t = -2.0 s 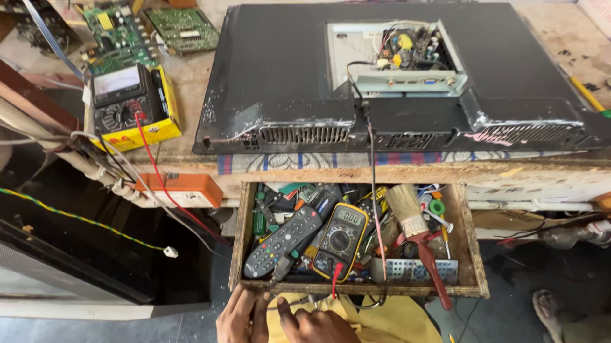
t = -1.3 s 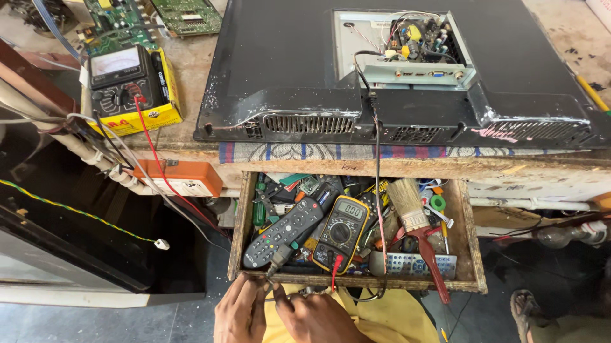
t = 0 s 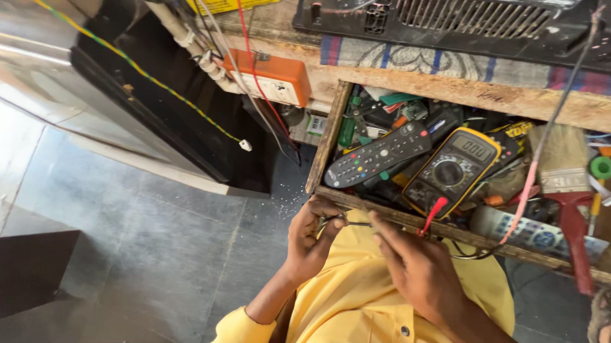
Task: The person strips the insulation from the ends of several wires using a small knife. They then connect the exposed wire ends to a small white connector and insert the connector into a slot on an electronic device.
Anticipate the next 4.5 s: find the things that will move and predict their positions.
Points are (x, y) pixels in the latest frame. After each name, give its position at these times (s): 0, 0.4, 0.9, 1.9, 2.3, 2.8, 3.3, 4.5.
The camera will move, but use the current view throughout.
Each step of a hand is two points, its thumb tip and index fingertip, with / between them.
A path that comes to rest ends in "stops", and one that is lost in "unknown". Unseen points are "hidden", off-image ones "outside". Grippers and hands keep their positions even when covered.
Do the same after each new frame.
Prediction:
black power cord with plug: (353, 224) (356, 228) (378, 225) (372, 210) (373, 210) (372, 218) (373, 219) (371, 213)
small metal knife: (370, 216) (382, 227) (421, 199) (384, 223) stops
left hand: (340, 220)/(337, 214) (352, 235)/(348, 227) (368, 235)/(374, 229) (368, 217)/(371, 213) (368, 217)/(368, 216) (368, 224)/(369, 214) (367, 226)/(366, 222) (359, 214)/(361, 233)
right hand: (379, 243)/(374, 213) (364, 239)/(369, 224) (407, 216)/(405, 210) (394, 242)/(391, 217) (391, 246)/(390, 223) (392, 251)/(388, 222) stops

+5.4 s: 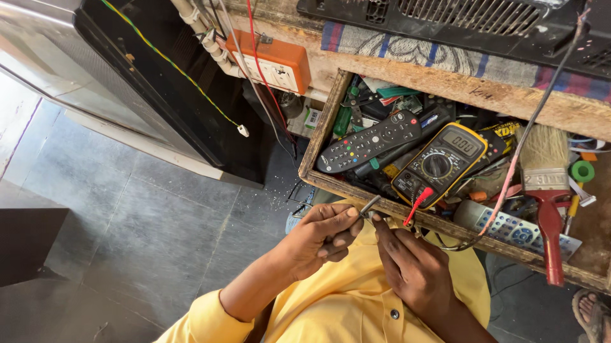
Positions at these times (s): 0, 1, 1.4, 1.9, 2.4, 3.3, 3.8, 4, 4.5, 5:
black power cord with plug: (364, 211) (365, 207) (366, 208) (370, 208) (381, 229) (354, 210) (385, 194) (386, 195) (381, 191) (375, 199)
small metal knife: (371, 216) (371, 215) (372, 214) (378, 220) (408, 201) (454, 203) (488, 204) (450, 184) (449, 196) (431, 202)
left hand: (351, 212)/(351, 232) (349, 222)/(362, 212) (346, 227)/(353, 217) (352, 217)/(359, 206) (369, 234)/(375, 230) (391, 280)/(367, 268) (380, 205)/(384, 208) (382, 207)/(390, 208) (378, 201)/(380, 194) (368, 207)/(372, 196)
right hand: (381, 241)/(376, 215) (378, 242)/(374, 211) (377, 240)/(373, 212) (384, 234)/(383, 211) (402, 218)/(392, 227) (391, 279)/(396, 271) (453, 205)/(441, 189) (413, 195)/(404, 187) (403, 199)/(396, 195) (395, 197)/(390, 192)

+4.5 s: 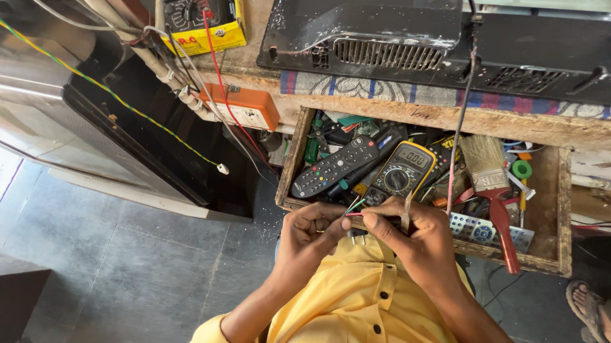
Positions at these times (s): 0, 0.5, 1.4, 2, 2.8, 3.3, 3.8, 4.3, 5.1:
black power cord with plug: (349, 213) (345, 222) (304, 245) (314, 237) (326, 238) (311, 243) (293, 250) (319, 236) (298, 239)
small metal knife: (407, 212) (395, 219) hidden hidden hidden hidden hidden hidden hidden
left hand: (347, 223)/(350, 217) (339, 230)/(343, 220) (281, 225)/(285, 234) (260, 213)/(278, 230) (314, 231)/(326, 226) (306, 232)/(302, 243) (275, 219)/(282, 219) (310, 238)/(313, 239) (284, 216)/(285, 218)
right hand: (368, 219)/(363, 216) (362, 218)/(359, 214) (321, 222)/(329, 218) outside (323, 246)/(334, 244) (352, 208)/(359, 208) (313, 256)/(312, 252) (321, 245)/(322, 243) (344, 262)/(334, 247)

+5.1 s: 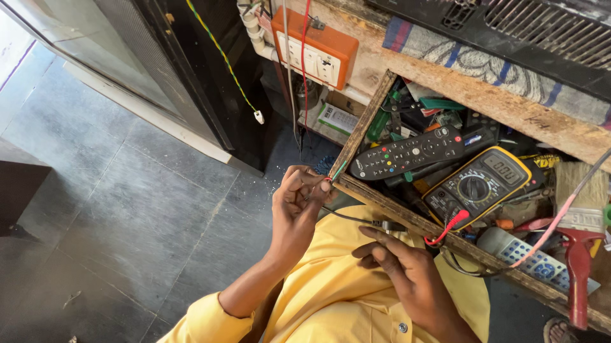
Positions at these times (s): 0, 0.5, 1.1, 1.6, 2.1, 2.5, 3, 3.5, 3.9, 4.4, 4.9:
black power cord with plug: (336, 213) (330, 211) (324, 208) (326, 208) (329, 183) (330, 184) (355, 213) (514, 217) (516, 33) (523, 7) (527, 12)
small metal knife: hidden (352, 197) (333, 182) (334, 184) (333, 192) (333, 194) (456, 181) outside outside outside outside
pink-taped cable with white connector: (594, 170) (594, 170) (594, 170) (594, 170) (594, 170) (594, 170) (594, 170) (594, 170) (594, 170) outside outside
left hand: (326, 185)/(326, 186) (322, 177)/(325, 181) (323, 169)/(323, 178) (323, 173)/(323, 182) (324, 176)/(325, 183) (323, 176)/(324, 183) (342, 197)/(340, 197) (519, 124)/(523, 99) outside outside outside
right hand: (378, 249)/(367, 230) (356, 209)/(355, 186) (341, 206)/(339, 180) (341, 214)/(338, 188) (341, 221)/(339, 191) (346, 224)/(342, 194) (459, 213)/(464, 186) outside outside outside outside

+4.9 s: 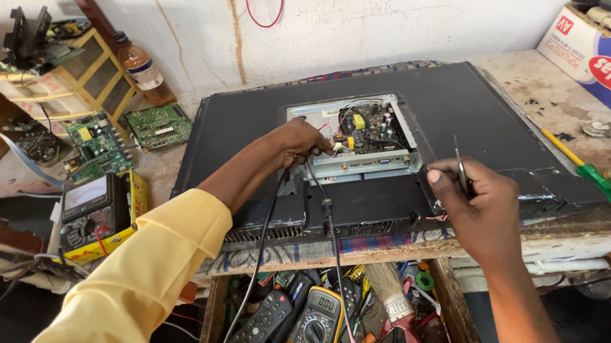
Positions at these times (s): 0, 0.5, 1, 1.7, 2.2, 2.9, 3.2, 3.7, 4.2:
black power cord with plug: (264, 229) (264, 229) (268, 226) (272, 233) (270, 231) (243, 217) (210, 249) (254, 315) (234, 320)
small metal knife: (461, 171) (456, 175) (464, 173) (463, 177) (467, 179) (468, 181) (467, 184) (405, 301) (375, 290)
pink-taped cable with white connector: (331, 229) (328, 229) (328, 221) (333, 226) (333, 230) (299, 227) (249, 263) (358, 316) (357, 319)
left hand: (332, 147)/(325, 150) (328, 151)/(324, 153) (331, 150)/(326, 147) (332, 156)/(321, 153) (332, 158)/(323, 155) (288, 125)/(280, 140) (236, 195)/(241, 199) (334, 311)/(337, 312) (323, 305)/(327, 299)
right hand: (433, 173)/(430, 170) (427, 174)/(424, 173) (431, 176)/(431, 173) (430, 180)/(431, 177) (432, 181)/(434, 177) (432, 182)/(435, 180) (434, 190)/(437, 182) (375, 310)/(380, 291) (355, 302)/(355, 292)

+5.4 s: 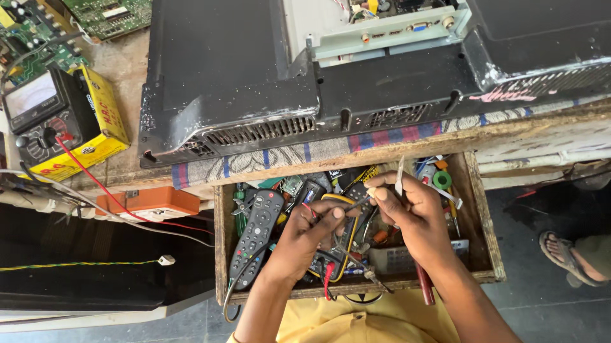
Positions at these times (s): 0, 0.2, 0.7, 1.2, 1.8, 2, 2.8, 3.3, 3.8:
black power cord with plug: (248, 262) (249, 265) (252, 266) (251, 268) (249, 270) (248, 270) (245, 274) (244, 276) (243, 279)
small metal knife: (399, 181) (398, 181) (391, 177) (383, 199) (389, 194) (392, 190) (394, 182) (386, 203) (373, 206)
pink-taped cable with white connector: (355, 255) (356, 259) (356, 255) (358, 256) (363, 263) (361, 263) (353, 262) (342, 267) (339, 270)
left hand: (341, 215)/(354, 216) (342, 215)/(355, 217) (336, 210)/(346, 205) (340, 212)/(348, 209) (350, 221)/(357, 220) (349, 222)/(358, 223) (344, 223)/(355, 222) (344, 222)/(349, 218) (347, 222)/(350, 223)
right hand: (380, 195)/(371, 187) (379, 194)/(368, 187) (386, 187)/(367, 169) (359, 208)/(355, 201) (364, 205)/(360, 204) (368, 204)/(363, 188) (376, 198)/(365, 191) (362, 212)/(359, 209) (356, 215)/(355, 214)

